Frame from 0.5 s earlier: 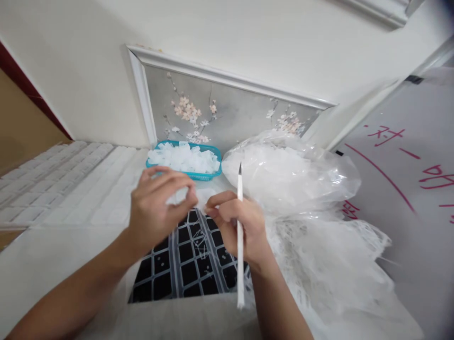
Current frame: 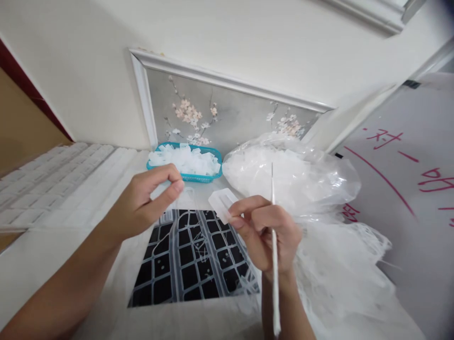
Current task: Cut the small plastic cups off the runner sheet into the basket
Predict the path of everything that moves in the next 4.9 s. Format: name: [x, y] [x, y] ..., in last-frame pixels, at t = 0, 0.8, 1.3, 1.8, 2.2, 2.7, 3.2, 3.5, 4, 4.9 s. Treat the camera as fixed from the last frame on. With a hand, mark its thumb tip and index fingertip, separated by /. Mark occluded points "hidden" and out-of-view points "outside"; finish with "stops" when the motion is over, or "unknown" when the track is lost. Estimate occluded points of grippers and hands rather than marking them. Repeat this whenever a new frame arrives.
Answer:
white craft knife: [275, 249] [257, 255] [257, 256] [269, 258] [252, 260] [304, 261] [200, 224] [198, 223] [195, 223] [188, 226]
small clear plastic cup: [223, 204] [211, 216] [206, 215] [214, 224] [216, 219] hidden hidden hidden hidden hidden
left hand: [181, 184]/[177, 194] [197, 214]/[202, 216] [199, 222]/[206, 211] [201, 228]/[208, 231] [210, 227]/[211, 231] [203, 156]/[201, 155] [168, 215]/[175, 209] [166, 217]/[176, 211] [166, 222]/[176, 216] [154, 225]/[159, 216]
right hand: [235, 218]/[251, 237] [219, 226]/[233, 237] [227, 231]/[233, 251] [240, 213]/[252, 223] [217, 236]/[226, 238] [285, 196]/[266, 198] [183, 212]/[188, 212] [179, 222]/[186, 221] [177, 222]/[183, 223] [168, 226]/[174, 227]

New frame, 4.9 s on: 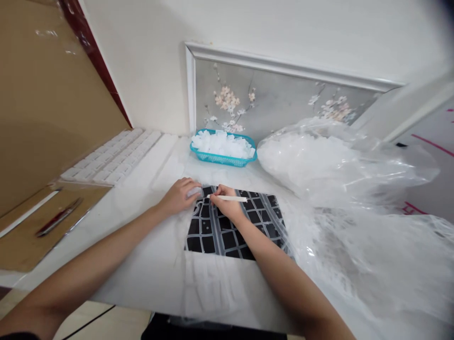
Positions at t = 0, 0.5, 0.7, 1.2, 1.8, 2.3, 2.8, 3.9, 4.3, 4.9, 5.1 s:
white craft knife: [228, 197] [227, 198] [224, 199] [252, 201] [285, 217] [284, 233] [277, 241] [272, 241] [268, 231] [313, 209] [290, 185]
small clear plastic cups: [194, 193] [198, 192] [197, 191] [209, 174] [238, 174] [236, 184] [235, 187] [226, 189] [234, 184] [223, 120] hidden
left hand: [200, 193]/[203, 187] [200, 197]/[206, 194] [195, 184]/[197, 186] [202, 161]/[205, 165] [221, 156]/[233, 158] [218, 163]/[235, 162] [224, 163]/[241, 165] [201, 156]/[236, 162] [217, 158]/[243, 160] [233, 122]/[232, 120] [241, 139]/[238, 129]
right hand: [211, 195]/[216, 197] [210, 196]/[215, 198] [209, 198]/[215, 200] [229, 178]/[222, 171] [254, 187]/[246, 187] [246, 193]/[243, 202] [237, 201]/[234, 202] [234, 202]/[230, 202] [242, 193]/[233, 194] [287, 161]/[285, 138] [278, 161]/[268, 161]

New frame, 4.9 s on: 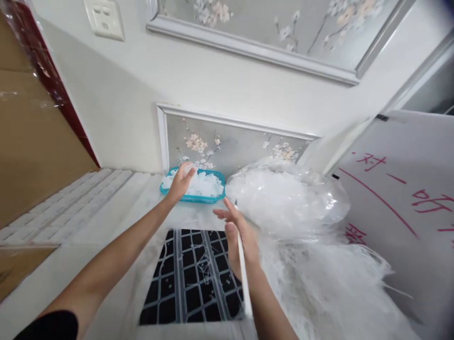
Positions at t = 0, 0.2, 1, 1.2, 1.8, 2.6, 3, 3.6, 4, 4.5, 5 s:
white craft knife: [243, 271] [238, 237] [194, 244] [197, 244] [194, 237] [187, 241] [213, 239] [241, 243] [223, 247] [194, 303] [211, 272]
translucent plastic runner sheet: [194, 295] [194, 295] [194, 295] [194, 295] [194, 295] [194, 295] [194, 295] [194, 295] [194, 295] [204, 279] [220, 264]
small clear plastic cup: hidden hidden [167, 232] [171, 227] [166, 227] [158, 219] [167, 202] [218, 209] hidden hidden hidden
left hand: [196, 171]/[198, 167] [207, 182]/[205, 172] [169, 236]/[172, 217] [164, 234]/[173, 221] [167, 230]/[171, 217] [157, 207]/[159, 206] [157, 195]/[161, 195] [216, 224]/[215, 199] [203, 179]/[198, 169] [179, 252]/[190, 214] [210, 253]/[214, 246]
right hand: [227, 222]/[226, 200] [228, 214]/[222, 212] [180, 236]/[182, 241] [182, 235]/[185, 240] [181, 230]/[183, 236] [178, 234]/[180, 240] [201, 212]/[194, 205] [223, 216]/[217, 217] [201, 239]/[210, 213] [188, 303]/[185, 277] [194, 254]/[195, 258]

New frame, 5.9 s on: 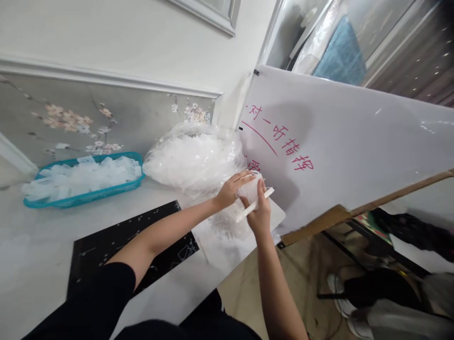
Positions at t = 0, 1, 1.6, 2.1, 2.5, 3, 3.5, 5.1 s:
white craft knife: [255, 205] [260, 203] [233, 197] [237, 206] [237, 218] [237, 234] [249, 180] hidden
pile of translucent plastic scraps: [236, 219] [236, 219] [235, 206] [238, 202] [240, 209] [236, 210] [235, 200] [237, 207]
left hand: [247, 191]/[253, 179] [108, 290]/[107, 250] [196, 236]/[193, 214] [118, 251]/[115, 226] [147, 248]/[139, 222] [191, 224]/[194, 207] [154, 231]/[161, 216] [210, 229]/[220, 220]
right hand: [242, 198]/[258, 180] [248, 204]/[268, 185] [226, 196]/[242, 180] [233, 205]/[244, 190] unknown

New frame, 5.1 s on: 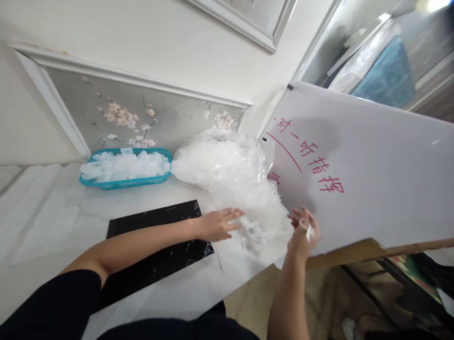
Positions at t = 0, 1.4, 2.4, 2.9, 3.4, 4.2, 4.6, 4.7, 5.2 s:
white craft knife: hidden [204, 246] [209, 236] [71, 236] stops
teal plastic basket: [126, 169] [126, 169] [126, 169] [126, 169] [124, 175] [87, 176] [220, 97] [255, 96] [287, 133]
left hand: [229, 234]/[239, 227] [199, 209]/[206, 208] [215, 222]/[222, 217] [201, 254]/[204, 251] [201, 268]/[207, 264] [181, 240]/[191, 239] [212, 181]/[225, 184] [220, 161]/[229, 162] [221, 167]/[223, 166]

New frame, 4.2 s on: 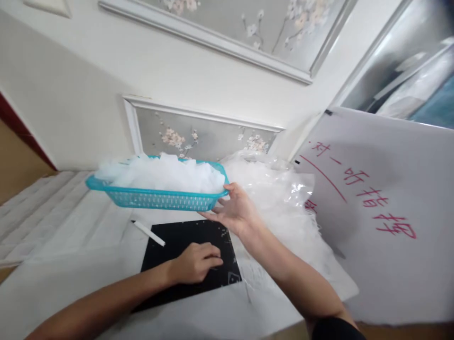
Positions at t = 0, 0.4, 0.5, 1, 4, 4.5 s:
teal plastic basket: [160, 188] [265, 129] [298, 128] [332, 161] hidden hidden
clear bag of plastic cups: [266, 181] [266, 181] [266, 181] [257, 184] [252, 195] [252, 195]
left hand: [214, 258]/[223, 260] [250, 203]/[262, 207] [256, 183]/[265, 185] [253, 188]/[255, 188] [222, 257]/[225, 254] [238, 293]/[252, 275]
right hand: [224, 186]/[220, 186] [350, 131]/[316, 143] [386, 129]/[352, 147] [395, 166]/[398, 172] unknown

